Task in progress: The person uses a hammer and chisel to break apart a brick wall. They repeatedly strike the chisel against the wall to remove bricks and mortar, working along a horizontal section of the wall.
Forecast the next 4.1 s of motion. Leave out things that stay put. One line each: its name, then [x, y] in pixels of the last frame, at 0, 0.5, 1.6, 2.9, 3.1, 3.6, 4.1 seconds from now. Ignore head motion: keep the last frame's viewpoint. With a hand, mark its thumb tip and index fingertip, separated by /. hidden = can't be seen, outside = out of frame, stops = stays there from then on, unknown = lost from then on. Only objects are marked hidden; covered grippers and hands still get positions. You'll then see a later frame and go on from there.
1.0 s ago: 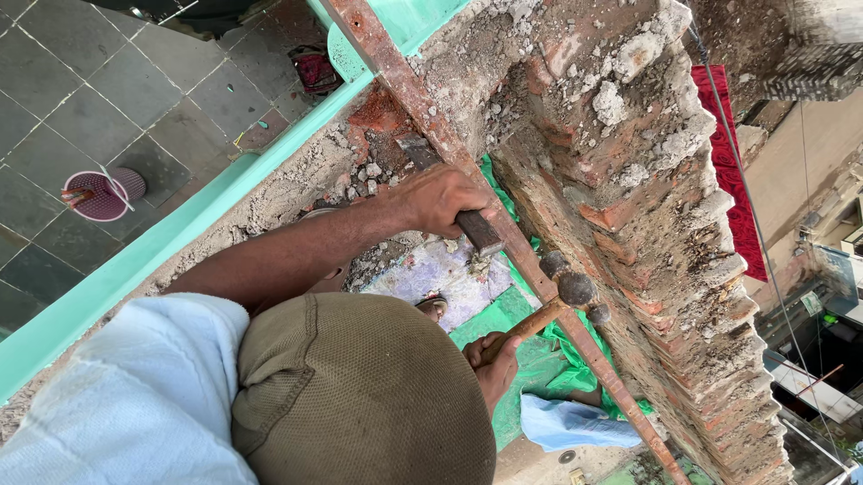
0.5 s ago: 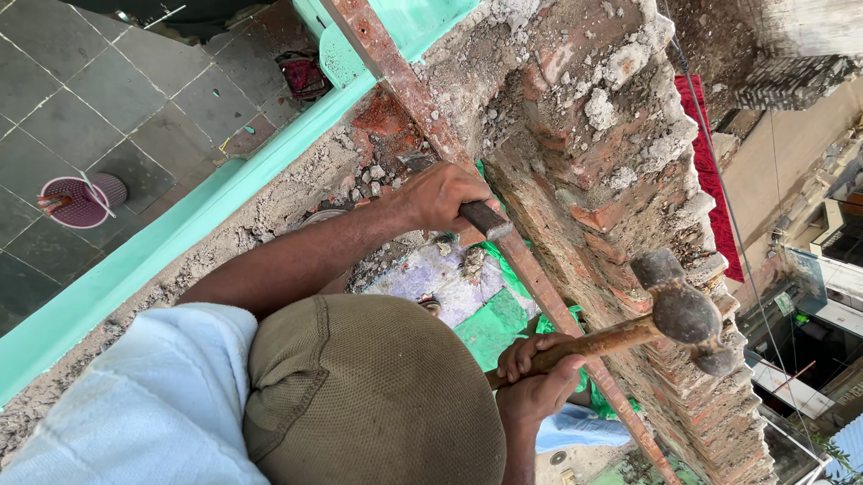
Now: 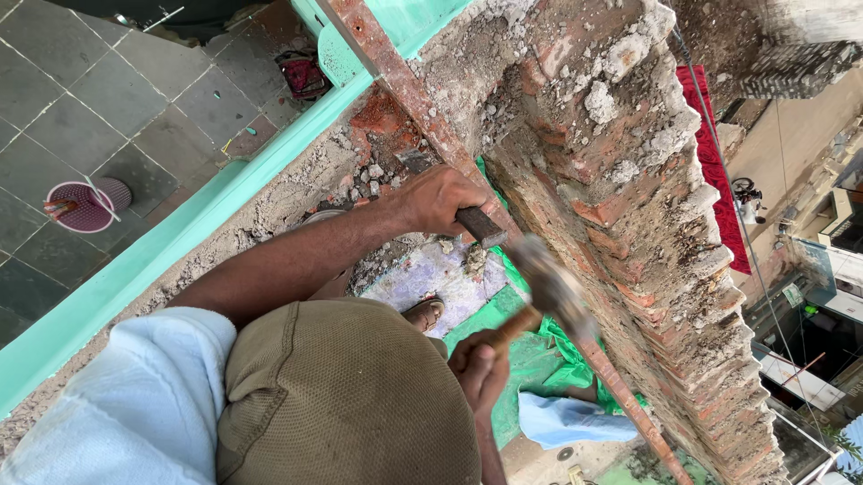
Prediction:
wooden-handled hammer: [537, 307] [536, 309] [566, 284] [585, 291] [749, 370] [710, 298] [772, 335]
flat steel chisel: [453, 198] [450, 192] [443, 169] [431, 149] [431, 144] [427, 129] [429, 125]
left hand: [485, 214]/[474, 209] [480, 207]/[475, 203] [474, 188]/[464, 187] [471, 170]/[459, 167] [473, 159]/[459, 162] [470, 140]/[461, 140] [472, 137]/[461, 138]
right hand: [531, 393]/[511, 369] [526, 395]/[511, 375] [562, 357]/[527, 355] [548, 332]/[513, 330] [643, 377]/[603, 354] [610, 329]/[574, 324] [651, 343]/[626, 324]

